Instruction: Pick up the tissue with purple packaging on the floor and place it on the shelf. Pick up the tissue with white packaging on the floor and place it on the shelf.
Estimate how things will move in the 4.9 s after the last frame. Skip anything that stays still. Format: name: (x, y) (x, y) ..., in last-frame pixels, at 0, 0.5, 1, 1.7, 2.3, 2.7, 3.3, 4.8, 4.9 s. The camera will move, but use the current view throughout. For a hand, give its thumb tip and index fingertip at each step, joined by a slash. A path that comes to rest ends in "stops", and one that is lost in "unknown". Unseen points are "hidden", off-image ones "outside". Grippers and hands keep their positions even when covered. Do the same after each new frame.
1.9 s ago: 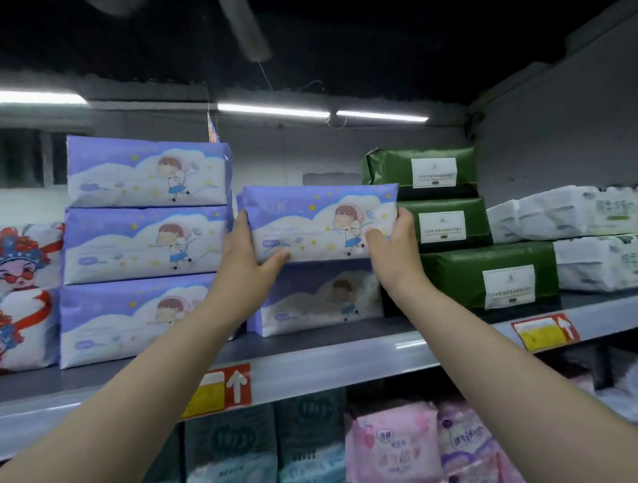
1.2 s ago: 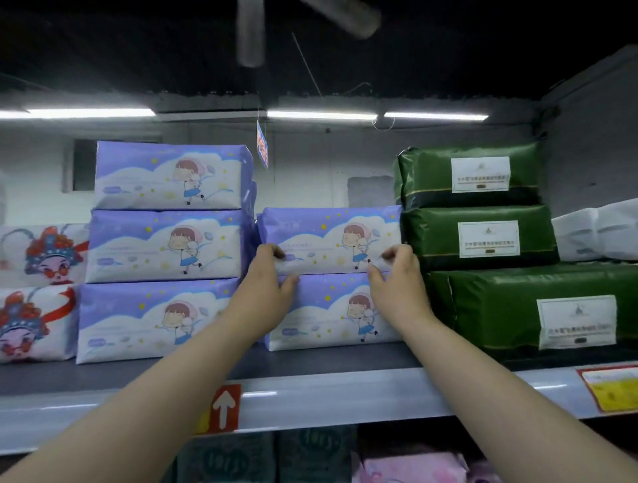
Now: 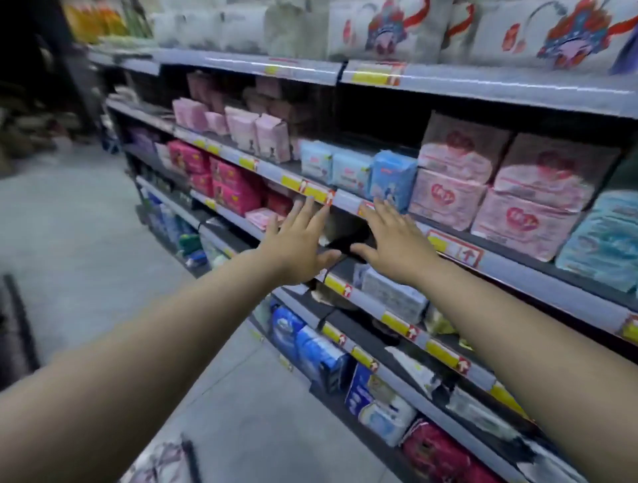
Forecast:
white tissue pack with opera face: hidden (167, 472) (167, 472) (163, 471) (179, 464) (142, 423) (110, 290) (350, 140) (383, 124)
left hand: (341, 248)/(326, 201) (149, 297)/(122, 275) (107, 375)/(78, 372) outside (153, 473)/outside (102, 432)/(110, 457) (59, 291)/(45, 309) (299, 119)/(300, 115) (330, 104)/(325, 97)
right hand: (350, 241)/(363, 198) (157, 298)/(157, 268) (124, 375)/(118, 356) (165, 461)/(164, 440) (178, 437)/(196, 436) (151, 392)/(156, 403) (131, 260)/(142, 271) (391, 138)/(432, 143) (427, 115)/(470, 123)

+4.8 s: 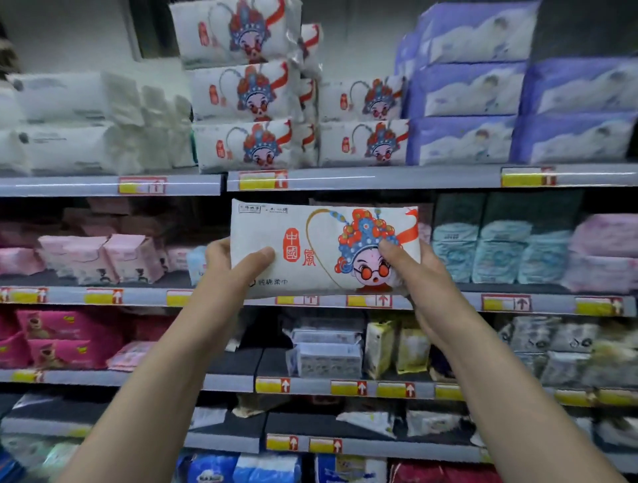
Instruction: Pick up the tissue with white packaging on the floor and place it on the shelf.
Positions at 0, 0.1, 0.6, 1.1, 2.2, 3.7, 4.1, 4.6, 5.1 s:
white tissue pack with opera face: (325, 249) (346, 230) (386, 156) (370, 121) (366, 142) stops
left hand: (274, 245)/(249, 236) (297, 224)/(269, 215) (341, 158)/(329, 145) (336, 129)/(328, 115) (323, 225)/(302, 190) outside outside outside outside
right hand: (376, 243)/(380, 233) (391, 219)/(398, 214) (425, 148)/(429, 148) (403, 120)/(415, 110) (331, 221)/(342, 181) outside outside outside outside

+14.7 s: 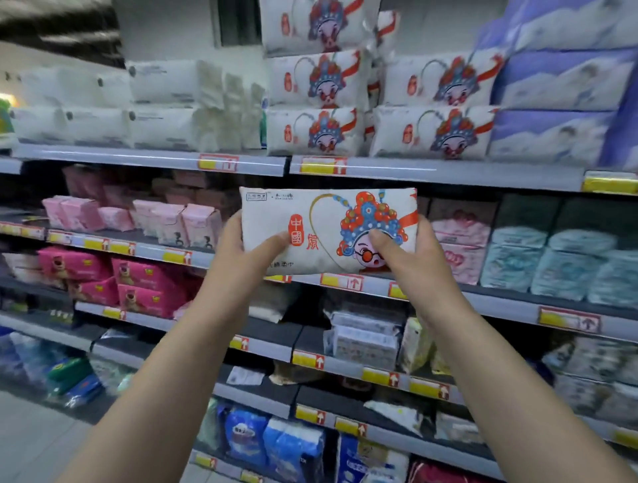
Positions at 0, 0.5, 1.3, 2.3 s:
white tissue pack with opera face: (329, 231) (411, 129) (446, 70) (436, 77)
left hand: (285, 232)/(269, 209) (376, 132)/(357, 106) (414, 78)/(391, 52) (403, 120)/(381, 93)
right hand: (371, 228)/(387, 215) (452, 131)/(479, 111) (476, 71)/(504, 57) (463, 104)/(488, 103)

